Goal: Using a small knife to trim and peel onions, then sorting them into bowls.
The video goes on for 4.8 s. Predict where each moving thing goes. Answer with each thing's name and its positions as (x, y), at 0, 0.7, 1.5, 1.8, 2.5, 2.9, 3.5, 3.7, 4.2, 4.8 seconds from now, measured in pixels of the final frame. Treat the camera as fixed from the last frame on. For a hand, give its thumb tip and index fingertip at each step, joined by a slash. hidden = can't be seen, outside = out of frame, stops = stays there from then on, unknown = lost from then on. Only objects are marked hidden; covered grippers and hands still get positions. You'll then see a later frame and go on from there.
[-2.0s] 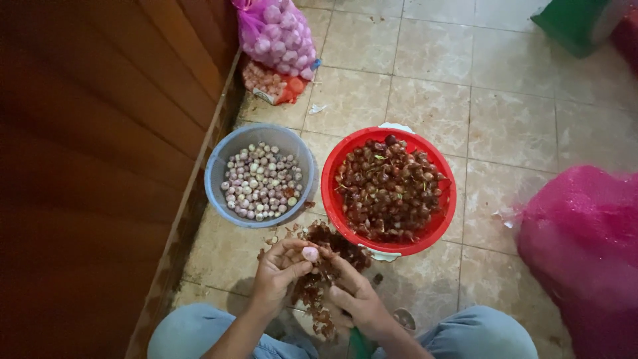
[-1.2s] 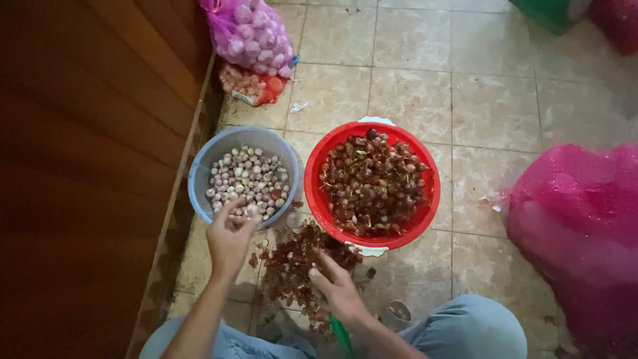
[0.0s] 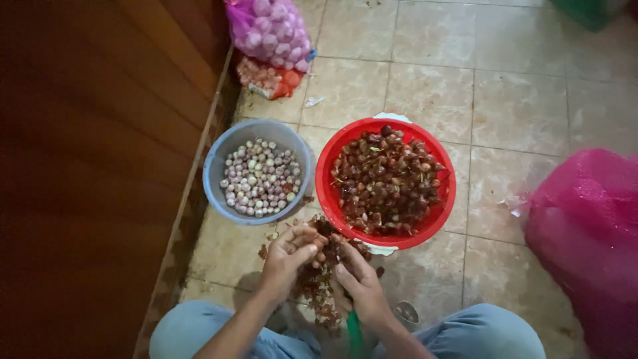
green-handled knife: (351, 311) (345, 321) (345, 318) (344, 316) (344, 323) (347, 321) (344, 319) stops
small purple onion: (320, 244) (310, 255) (312, 260) (306, 256) (302, 251) (304, 260) stops
left hand: (313, 250)/(314, 234) (308, 265)/(305, 252) (309, 268)/(308, 260) (297, 259)/(303, 245) (297, 255)/(295, 235) (296, 256)/(300, 250) (298, 259)/(298, 248) (296, 256)/(302, 241) (302, 263)/(302, 245) (301, 259)/(307, 243)
right hand: (338, 270)/(335, 238) (325, 289)/(320, 255) (329, 275)/(321, 257) (331, 274)/(329, 240) (322, 286)/(312, 253) (326, 282)/(312, 256) (322, 278)/(312, 253) (327, 274)/(318, 246) (324, 281)/(314, 254) (327, 272)/(321, 244)

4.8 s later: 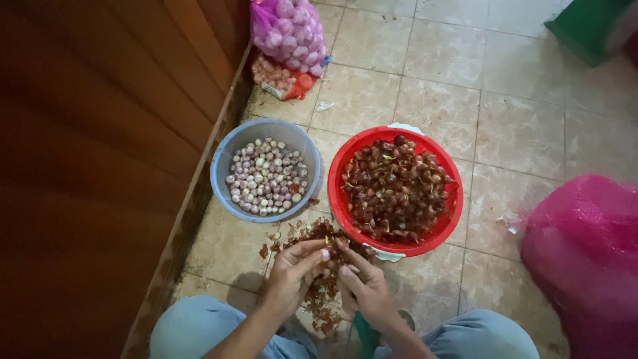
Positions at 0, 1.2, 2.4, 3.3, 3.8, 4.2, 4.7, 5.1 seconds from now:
left hand: (318, 256)/(324, 242) (313, 249)/(317, 235) (394, 202)/(392, 197) (324, 254)/(328, 244) (328, 260)/(330, 247) (331, 263)/(332, 254) (320, 249)/(324, 246) (337, 263)/(338, 243)
right hand: (345, 271)/(339, 243) (354, 264)/(353, 239) (349, 264)/(343, 255) (343, 279)/(340, 248) (344, 281)/(339, 250) (344, 275)/(339, 259) stops

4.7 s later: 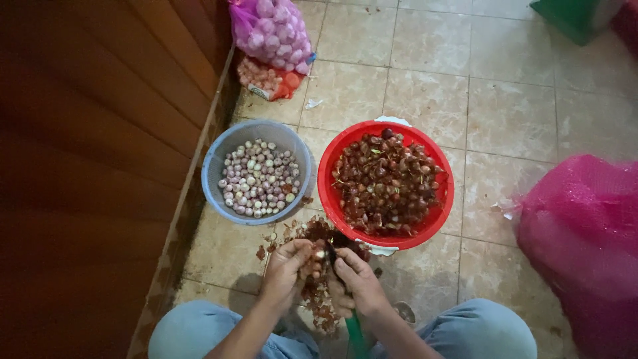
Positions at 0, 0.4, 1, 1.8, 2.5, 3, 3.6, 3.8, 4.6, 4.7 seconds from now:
green-handled knife: (350, 313) (347, 310) (352, 315) (351, 315) (350, 313) (350, 308) (343, 307) (348, 304) (345, 301) (346, 299)
small red-skinned onion: (319, 253) (324, 249) (316, 249) (312, 250) (313, 250) (308, 244) (322, 256) (298, 223) hidden hidden
left hand: (308, 248)/(312, 245) (325, 261)/(324, 241) (316, 262)/(316, 239) (313, 263)/(311, 241) (313, 259)/(314, 245) (307, 252)/(310, 236) (320, 260)/(321, 251) (300, 230)/(294, 218) (371, 193)/(377, 184) (357, 200)/(363, 191)
right hand: (340, 263)/(335, 257) (337, 263)/(331, 255) (331, 276)/(328, 241) (332, 276)/(325, 244) (336, 269)/(328, 243) (342, 260)/(335, 236) (334, 261)/(328, 252) (334, 261)/(331, 242) (347, 260)/(344, 252) (348, 259)/(345, 250)

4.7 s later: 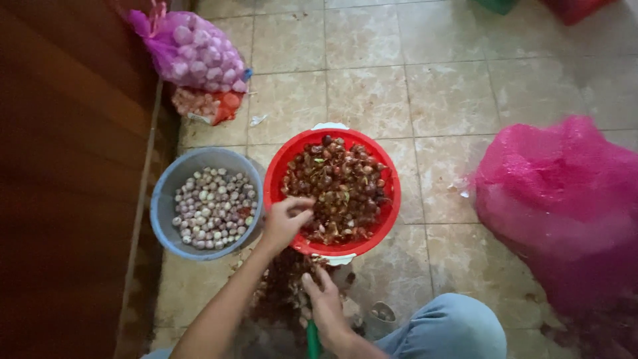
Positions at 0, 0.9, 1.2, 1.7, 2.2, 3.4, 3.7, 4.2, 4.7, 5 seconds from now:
green-handled knife: (311, 321) (306, 344) (307, 337) (307, 335) (304, 345) (304, 335) (305, 343) (307, 340) (306, 342) (304, 346)
left hand: (309, 216)/(314, 205) (270, 294)/(269, 284) (262, 288)/(265, 268) (261, 282)/(263, 268) (266, 291)/(258, 276) (271, 297)/(270, 282) (264, 292)/(264, 273) (263, 294)/(261, 278) stops
right hand: (308, 279)/(305, 269) (285, 301)/(278, 280) (293, 291)/(289, 278) (294, 287)/(290, 273) (281, 309)/(276, 272) (287, 287)/(286, 272) (283, 305)/(277, 268) (287, 298)/(281, 277) (281, 301)/(273, 273) (279, 308)/(272, 272)

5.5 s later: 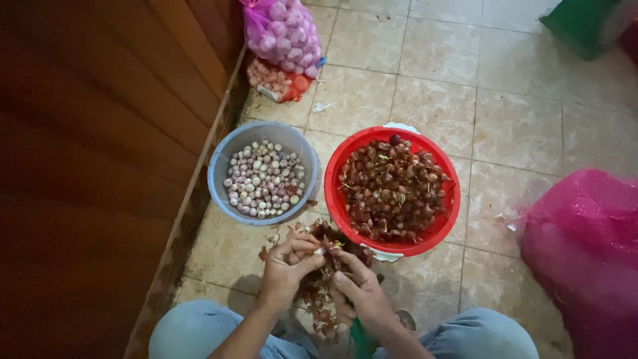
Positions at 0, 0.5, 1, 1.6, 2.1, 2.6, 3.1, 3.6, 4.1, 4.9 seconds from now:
left hand: (319, 262)/(316, 254) (317, 258)/(316, 241) (317, 258)/(317, 242) (316, 263)/(315, 252) (318, 260)/(315, 246) (317, 260)/(314, 244) (315, 259)/(315, 247) (317, 262)/(312, 249) (308, 254)/(311, 239) (308, 251)/(307, 246)
right hand: (338, 276)/(332, 251) (341, 272)/(337, 247) (339, 276)/(335, 244) (343, 271)/(334, 246) (336, 280)/(332, 246) (335, 280)/(333, 246) (340, 274)/(338, 247) (336, 279)/(330, 249) (347, 264)/(343, 241) (340, 271)/(337, 245)

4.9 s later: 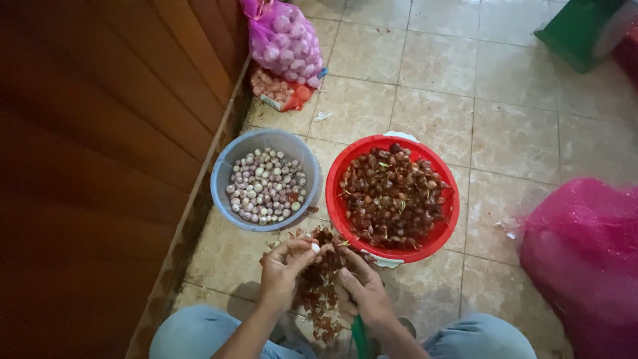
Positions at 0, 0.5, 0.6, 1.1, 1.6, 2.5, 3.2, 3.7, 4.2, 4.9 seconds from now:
green-handled knife: (356, 317) (349, 312) (353, 311) (367, 313) (435, 289) (411, 292) (367, 320) (363, 326) stops
tiny reddish onion: hidden hidden hidden hidden hidden (372, 215) (340, 258) (323, 263) (323, 266) hidden
left hand: (311, 254)/(311, 249) (287, 227)/(287, 212) (314, 251)/(316, 233) (326, 271)/(330, 250) (372, 223)/(366, 223) (368, 222)/(371, 218) (339, 264)/(338, 262) (323, 270)/(323, 259) (323, 274)/(319, 267) (290, 223)/(291, 207)
right hand: (343, 274)/(340, 248) (344, 266)/(335, 263) (351, 263)/(343, 271) (365, 263)/(357, 249) (463, 244)/(443, 229) (414, 245)/(408, 222) (349, 274)/(343, 254) (342, 288)/(332, 259) (336, 290)/(330, 255) (338, 285)/(340, 251)

